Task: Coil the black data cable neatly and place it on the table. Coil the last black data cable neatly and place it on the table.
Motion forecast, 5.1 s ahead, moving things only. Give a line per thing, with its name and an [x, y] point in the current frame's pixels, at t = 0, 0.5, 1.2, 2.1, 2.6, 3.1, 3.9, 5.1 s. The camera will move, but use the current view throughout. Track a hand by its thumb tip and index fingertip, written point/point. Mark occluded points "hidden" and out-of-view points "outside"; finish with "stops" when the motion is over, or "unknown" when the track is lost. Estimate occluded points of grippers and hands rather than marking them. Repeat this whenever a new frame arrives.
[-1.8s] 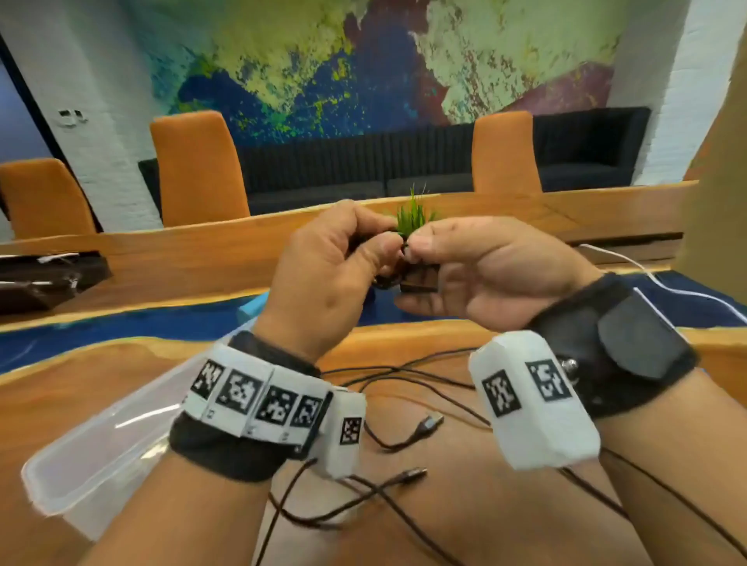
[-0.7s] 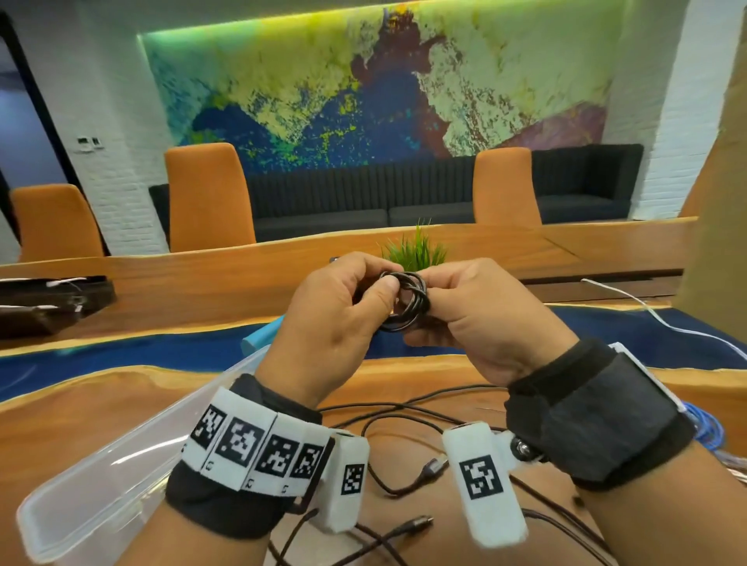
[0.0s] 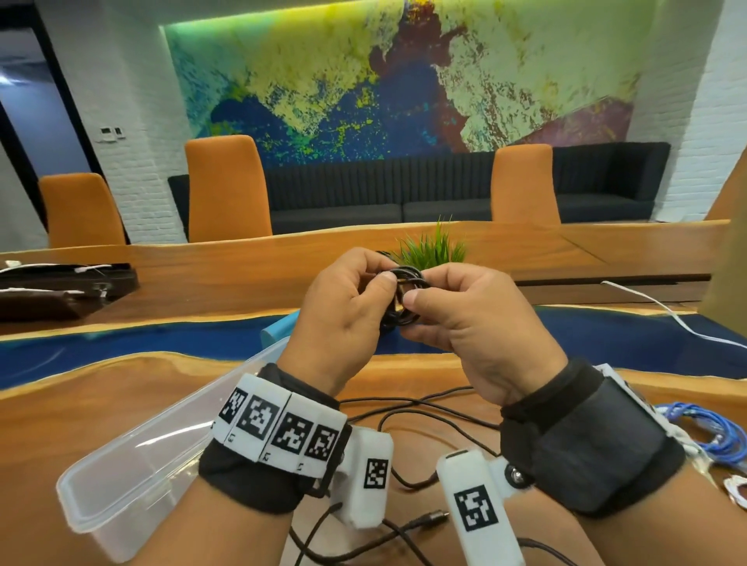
small glossy black data cable: [402, 294] [395, 287] [430, 307] [745, 444] hidden hidden outside hidden
long braided black data cable: [423, 408] [423, 408] [423, 408] [423, 408] [423, 408] outside [417, 300] [602, 345]
left hand: [388, 270]/[398, 271] [388, 270]/[405, 265] [422, 285]/[432, 276] [386, 558]/[373, 517] [347, 549]/[342, 539] [407, 489]/[410, 473] [310, 84]/[325, 72] outside/[366, 72]
right hand: [408, 297]/[405, 286] [418, 290]/[421, 257] [439, 266]/[430, 265] [708, 381]/[700, 389] [561, 410]/[556, 409] [478, 487]/[459, 472] [353, 106]/[335, 125] [380, 186]/[405, 231]

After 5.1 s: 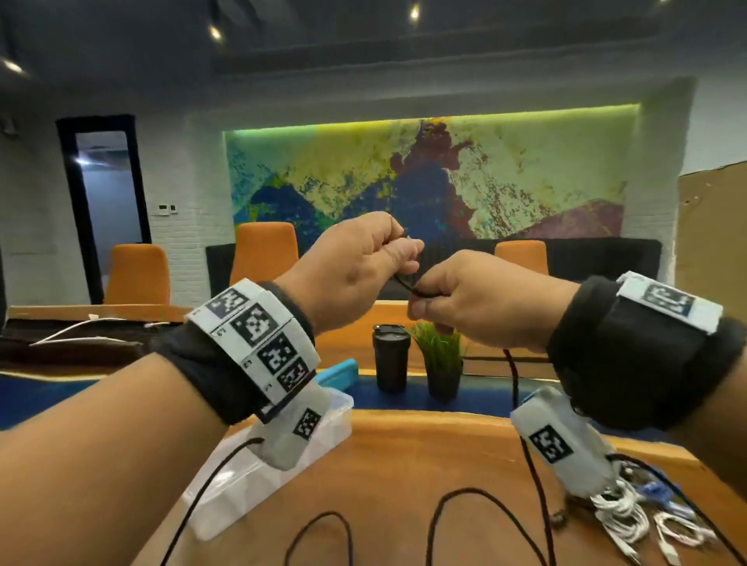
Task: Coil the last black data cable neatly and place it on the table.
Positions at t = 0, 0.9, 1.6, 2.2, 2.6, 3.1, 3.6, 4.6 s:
long braided black data cable: [511, 379] [463, 413] [461, 423] [435, 396] [388, 318] [466, 380] [417, 418] [437, 392]
left hand: [416, 242]/[405, 258] [397, 248]/[389, 253] [393, 283]/[405, 311] [377, 224]/[398, 236] [327, 215]/[349, 212] [389, 286]/[398, 303] [382, 219]/[398, 231] [300, 243]/[305, 257]
right hand: [409, 302]/[419, 320] [401, 309]/[409, 317] [418, 284]/[403, 289] [438, 271]/[425, 279] [430, 327]/[423, 332] [441, 257]/[434, 264] [390, 332]/[380, 336] [443, 297]/[437, 309]

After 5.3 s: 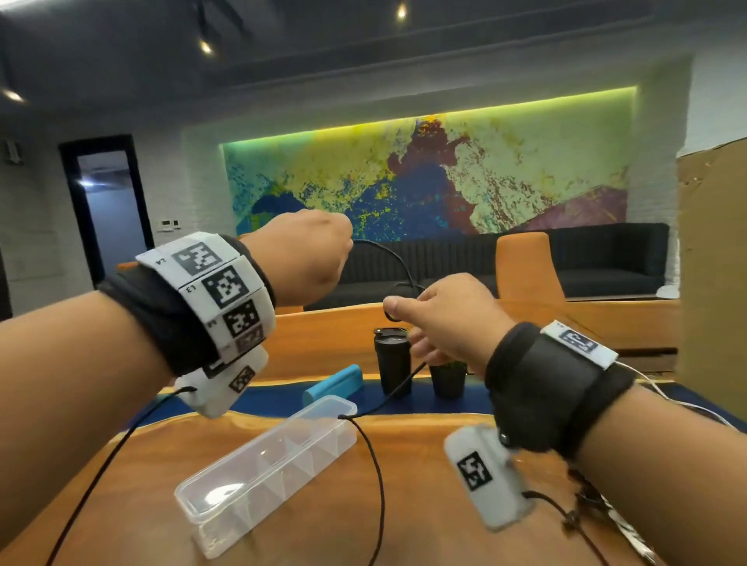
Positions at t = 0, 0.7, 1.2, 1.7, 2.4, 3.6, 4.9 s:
long braided black data cable: [397, 387] [402, 299] [335, 303] [359, 268] [351, 249] [386, 316] [367, 282]
left hand: [346, 242]/[326, 257] [224, 211]/[220, 238] [339, 261]/[346, 278] [347, 230]/[365, 249] [337, 193]/[359, 203] [390, 323]/[373, 330] [366, 234]/[374, 251]
right hand: [389, 292]/[410, 316] [408, 325]/[417, 327] [371, 271]/[352, 274] [373, 259]/[365, 288] [364, 321]/[351, 330] [373, 358]/[372, 364] [384, 349]/[369, 355]

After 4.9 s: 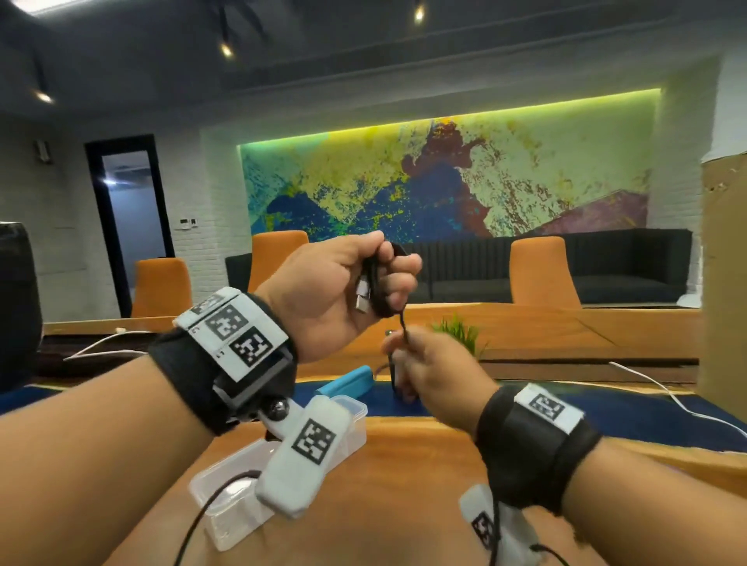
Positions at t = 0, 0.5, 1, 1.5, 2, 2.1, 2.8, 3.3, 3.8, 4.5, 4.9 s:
long braided black data cable: [383, 284] [417, 351] [381, 337] [399, 315] [383, 342] [371, 341] [377, 335] [384, 301] [395, 326] [403, 340] [371, 336]
left hand: [384, 237]/[392, 254] [392, 343]/[373, 343] [390, 309]/[382, 332] [405, 322]/[388, 328] [373, 333]/[345, 346] [377, 323]/[359, 346] [382, 326]/[373, 350] [396, 263]/[401, 288] [389, 342]/[363, 364] [394, 338]/[377, 363] [374, 299]/[376, 318]
right hand: [398, 351]/[383, 357] [443, 352]/[447, 362] [429, 357]/[430, 370] [398, 372]/[407, 385] [411, 370]/[402, 364] [412, 366]/[401, 356] [404, 357]/[408, 371] [373, 388]/[365, 393] [427, 315]/[423, 325] [414, 335]/[412, 344] [397, 349]/[395, 371]

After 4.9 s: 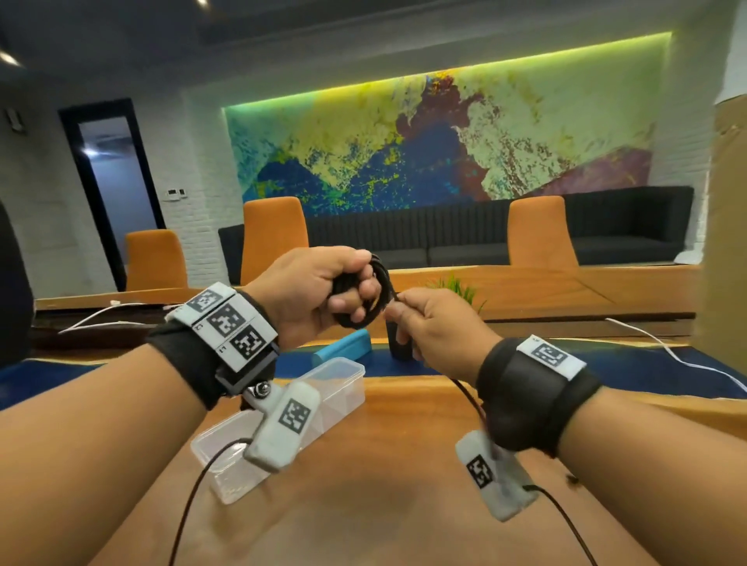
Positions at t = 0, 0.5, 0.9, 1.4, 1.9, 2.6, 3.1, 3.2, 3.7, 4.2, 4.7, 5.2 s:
long braided black data cable: [364, 292] [369, 292] [391, 286] [418, 300] [428, 317] [428, 312] [426, 317] [432, 307] [430, 311] [396, 295] [416, 302] [424, 304]
left hand: [365, 253]/[368, 272] [381, 261]/[382, 283] [406, 257]/[406, 280] [411, 249]/[409, 272] [435, 281]/[430, 287] [416, 287]/[428, 293] [425, 285]/[425, 286] [425, 293]/[431, 286] [417, 290]/[427, 297] [377, 272]/[389, 280] [398, 277]/[413, 285] [410, 283]/[421, 285]
right hand: [391, 305]/[390, 328] [382, 271]/[385, 230] [407, 271]/[387, 248] [424, 264]/[403, 259] [432, 288]/[421, 295] [434, 304]/[422, 293] [432, 295]/[419, 296] [440, 291]/[429, 293] [430, 296]/[418, 294] [476, 301]/[472, 312] [486, 267]/[469, 266] [431, 298]/[418, 315]

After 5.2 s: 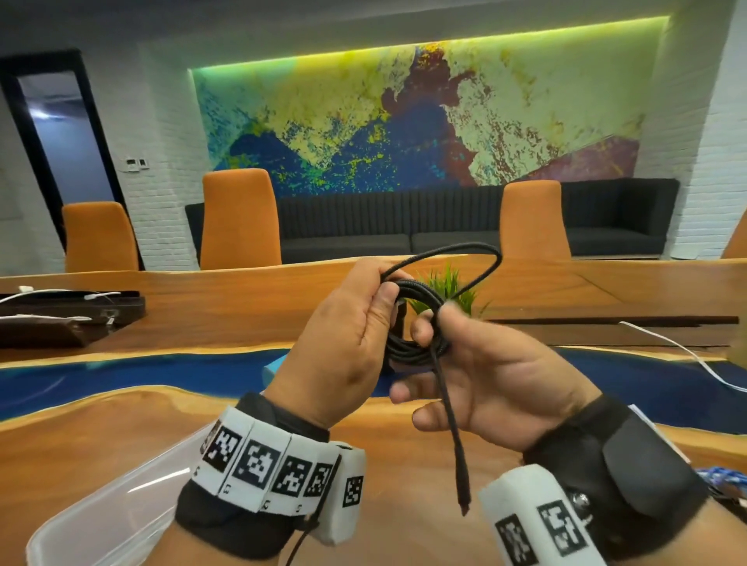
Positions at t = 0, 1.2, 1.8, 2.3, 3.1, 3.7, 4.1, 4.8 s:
long braided black data cable: [417, 321] [408, 302] [423, 310] [424, 290] [423, 322] [439, 327] [433, 334] [435, 347]
left hand: [394, 285]/[412, 289] [373, 278]/[405, 278] [388, 282]/[407, 274] [386, 269]/[415, 288] [403, 298]/[420, 303] [421, 306]/[438, 316] [423, 332]/[422, 342] [412, 311]/[430, 327]
right hand: [429, 313]/[406, 339] [497, 281]/[476, 279] [439, 375]/[413, 331] [425, 370]/[413, 385] [423, 338]/[427, 322] [459, 315]/[436, 305] [464, 296]/[446, 319] [455, 319]/[451, 324]

